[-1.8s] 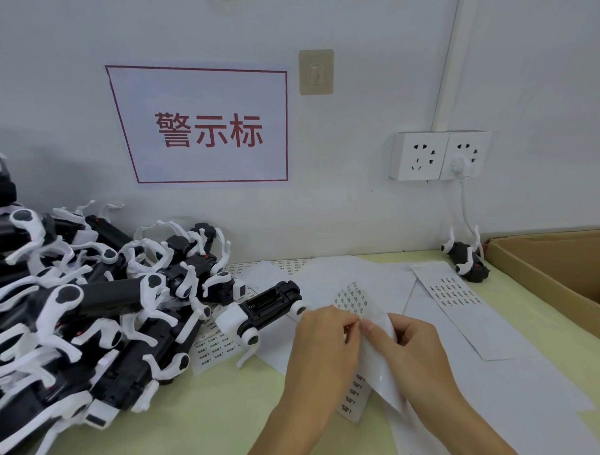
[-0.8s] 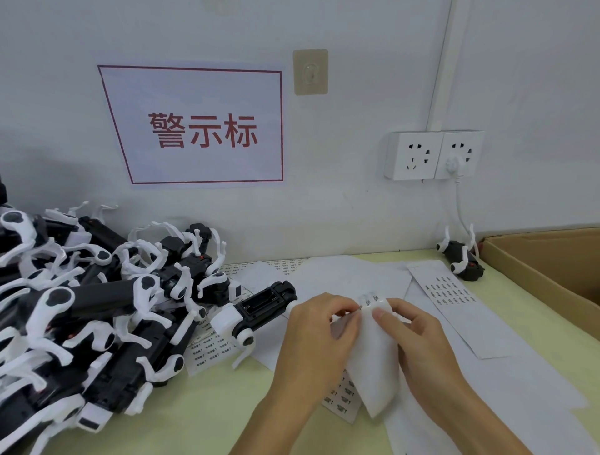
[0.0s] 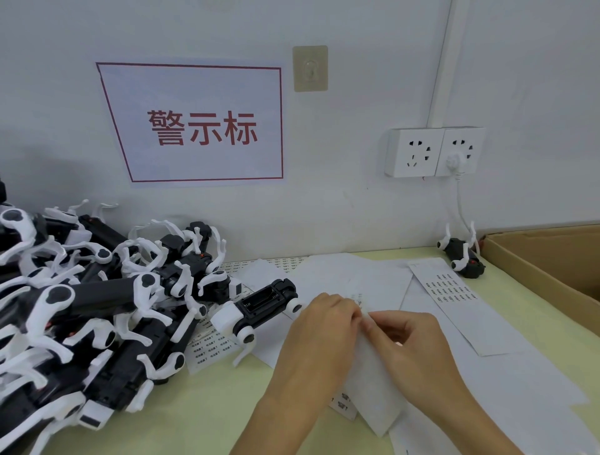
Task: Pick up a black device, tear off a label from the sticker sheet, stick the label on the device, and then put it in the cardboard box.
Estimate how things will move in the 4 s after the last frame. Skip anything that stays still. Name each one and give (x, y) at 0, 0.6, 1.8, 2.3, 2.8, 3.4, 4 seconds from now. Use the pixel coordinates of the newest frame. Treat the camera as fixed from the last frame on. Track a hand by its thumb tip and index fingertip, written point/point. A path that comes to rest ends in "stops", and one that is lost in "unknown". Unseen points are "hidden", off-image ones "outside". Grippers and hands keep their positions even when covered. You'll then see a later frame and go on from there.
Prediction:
left hand: (355, 300)/(360, 304) (356, 309)/(358, 317) (328, 296)/(338, 293) (354, 305)/(352, 306) (352, 311)/(356, 310) (356, 313)/(364, 319) (299, 294)/(288, 265)
right hand: (362, 318)/(349, 328) (360, 323)/(345, 338) (382, 324)/(372, 319) (365, 315)/(357, 341) (376, 312)/(367, 318) (374, 313)/(365, 320) (374, 313)/(372, 321)

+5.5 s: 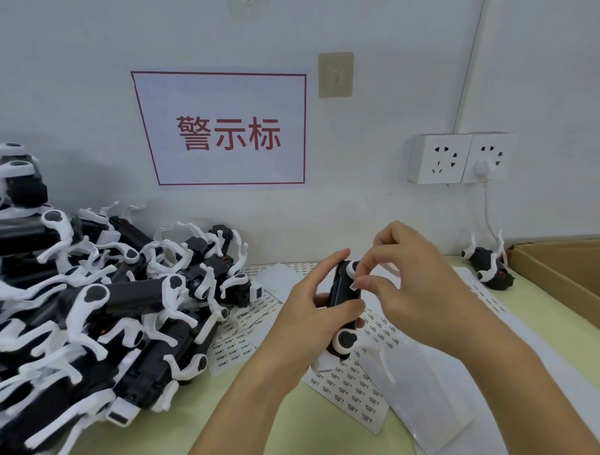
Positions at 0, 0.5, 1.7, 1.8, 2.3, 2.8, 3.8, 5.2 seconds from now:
black robot dog device with white legs: (343, 305) (341, 305) (337, 302) (337, 303) (335, 300) (331, 301) (317, 292) (319, 287)
left hand: (366, 305)/(356, 249) (367, 304)/(357, 247) (360, 293)/(355, 243) (359, 291)/(356, 243) (355, 287)/(352, 240) (345, 285)/(353, 249) (331, 276)/(338, 237) (334, 270)/(338, 227)
right hand: (355, 275)/(357, 286) (356, 277)/(357, 289) (357, 273)/(353, 283) (357, 273)/(353, 282) (360, 279)/(357, 285) (353, 276)/(351, 280) (337, 261)/(334, 257) (331, 262)/(322, 287)

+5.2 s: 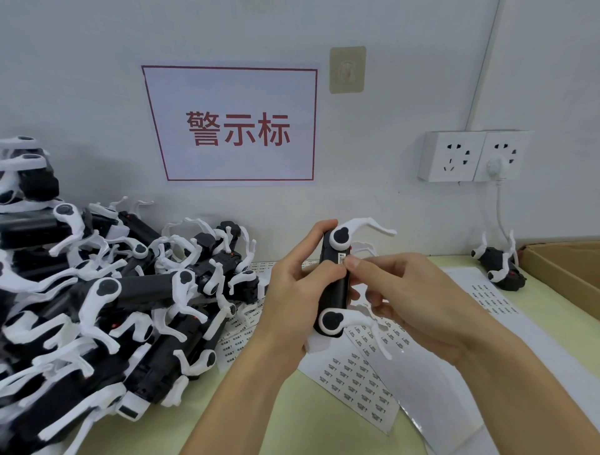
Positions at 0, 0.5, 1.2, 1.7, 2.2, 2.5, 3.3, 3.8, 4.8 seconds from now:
black robot dog device with white legs: (334, 283) (335, 285) (328, 290) (333, 293) (335, 293) (334, 291) (335, 293) (315, 286) (342, 262)
small white printed label: (342, 259) (340, 262) (337, 269) (344, 272) (345, 272) (345, 271) hidden hidden (371, 268)
left hand: (347, 267)/(352, 223) (338, 258)/(355, 237) (337, 264)/(350, 245) (341, 281)/(351, 234) (342, 279)/(355, 232) (342, 279)/(355, 233) (343, 282)/(356, 233) (329, 264)/(327, 238) (342, 257)/(321, 249)
right hand: (345, 258)/(335, 284) (347, 258)/(342, 291) (346, 267)/(336, 299) (346, 264)/(334, 289) (344, 266)/(334, 291) (343, 268)/(340, 296) (341, 262)/(329, 283) (377, 241)/(382, 264) (377, 230)/(363, 252)

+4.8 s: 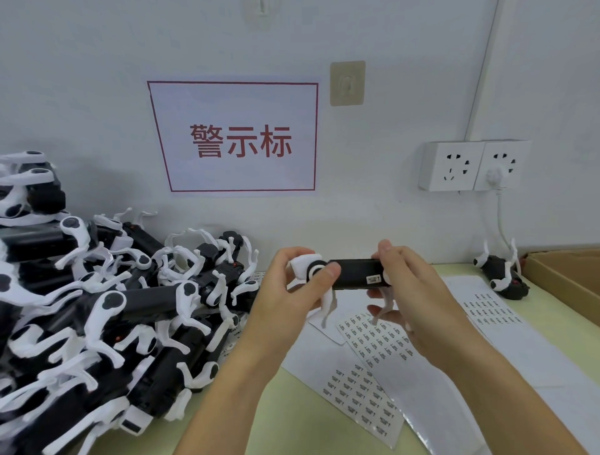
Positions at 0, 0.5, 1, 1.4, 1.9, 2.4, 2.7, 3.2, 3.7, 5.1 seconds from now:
black robot dog device with white legs: (345, 273) (333, 271) (349, 271) (346, 274) (345, 282) (513, 311) outside outside outside hidden
small white printed label: (373, 279) (351, 277) (375, 271) (366, 271) (364, 293) hidden hidden hidden hidden hidden
left hand: (344, 268)/(323, 260) (308, 257)/(306, 258) (305, 253)/(316, 242) (303, 252)/(314, 250) (338, 277)/(316, 249) (404, 321)/(415, 310) outside outside outside (566, 310)/(584, 310)
right hand: (379, 241)/(366, 263) (364, 264)/(356, 257) (390, 262)/(367, 267) (387, 252)/(366, 268) (369, 282)/(370, 272) (518, 312)/(505, 329) outside outside outside unknown

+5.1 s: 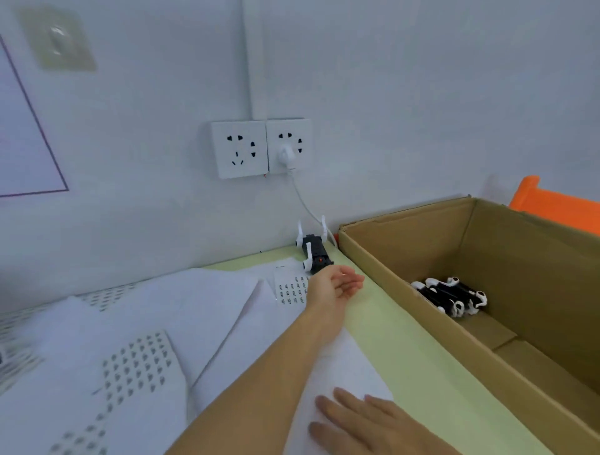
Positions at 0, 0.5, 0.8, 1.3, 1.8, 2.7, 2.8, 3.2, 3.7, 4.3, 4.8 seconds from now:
glossy half-used sticker sheet: (145, 399) (145, 399) (145, 399) (145, 399) (145, 399) (145, 399) (145, 399) (145, 399) (145, 399) (118, 349) outside
black robot dog device with white legs: outside outside outside outside outside (11, 300) outside outside outside outside outside
left hand: (347, 278)/(356, 276) (229, 310)/(248, 286) (54, 441)/(76, 390) (27, 448)/(50, 415) (9, 425)/(42, 404) (17, 413)/(5, 363) (22, 417)/outside outside outside outside/(5, 361) outside

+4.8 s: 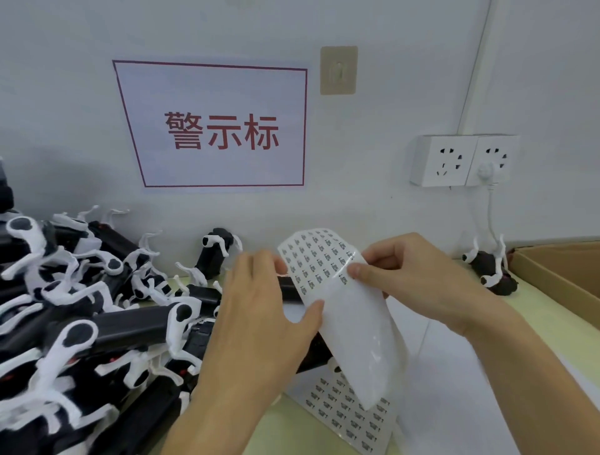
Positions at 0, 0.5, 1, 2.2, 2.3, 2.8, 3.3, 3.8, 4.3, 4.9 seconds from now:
glossy half-used sticker sheet: (347, 310) (316, 311) (306, 303) (307, 308) (307, 308) (313, 309) (310, 312) (310, 304) (301, 287) (287, 282)
left hand: (327, 299)/(297, 270) (311, 273)/(312, 260) (295, 271)/(294, 268) (287, 266)/(292, 277) (289, 266)/(296, 274) (296, 260)/(302, 269) (285, 265)/(293, 272) (282, 261)/(292, 288) (291, 262)/(304, 280) (281, 266)/(290, 278)
right hand: (346, 265)/(342, 277) (323, 277)/(307, 272) (309, 272)/(305, 274) (292, 264)/(284, 273) (292, 261)/(284, 270) (298, 257)/(290, 270) (294, 261)/(289, 272) (299, 256)/(295, 271) (294, 263)/(292, 270) (287, 266)/(285, 280)

